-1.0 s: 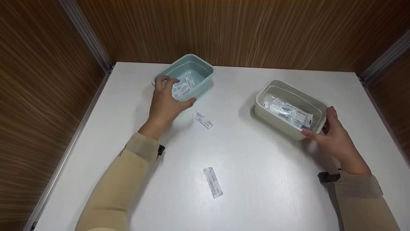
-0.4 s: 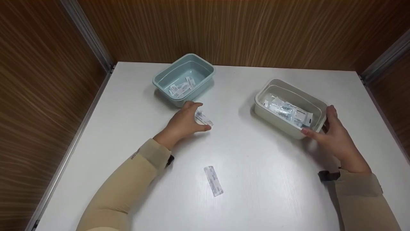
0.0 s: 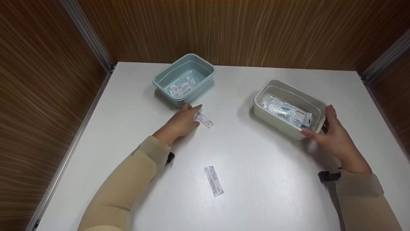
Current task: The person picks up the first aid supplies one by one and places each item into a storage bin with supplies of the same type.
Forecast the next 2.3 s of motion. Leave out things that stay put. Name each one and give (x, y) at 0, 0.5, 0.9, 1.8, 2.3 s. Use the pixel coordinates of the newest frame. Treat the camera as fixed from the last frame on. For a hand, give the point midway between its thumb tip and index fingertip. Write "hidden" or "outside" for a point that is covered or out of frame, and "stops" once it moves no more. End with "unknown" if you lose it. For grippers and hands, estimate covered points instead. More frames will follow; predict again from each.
small white bandage packet: (204, 119) (204, 123) (204, 123) (204, 114) (191, 83)
left hand: (204, 113) (203, 118) (203, 119) (203, 114) (192, 87)

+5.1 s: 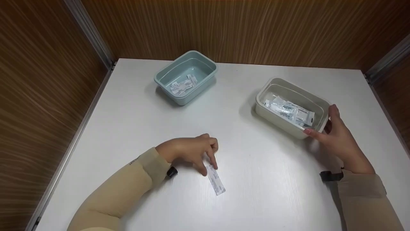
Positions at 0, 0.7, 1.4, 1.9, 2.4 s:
small white bandage packet: (215, 179) (216, 176) (215, 143) (202, 105) (186, 80)
left hand: (214, 171) (212, 169) (210, 139) (202, 106) (188, 82)

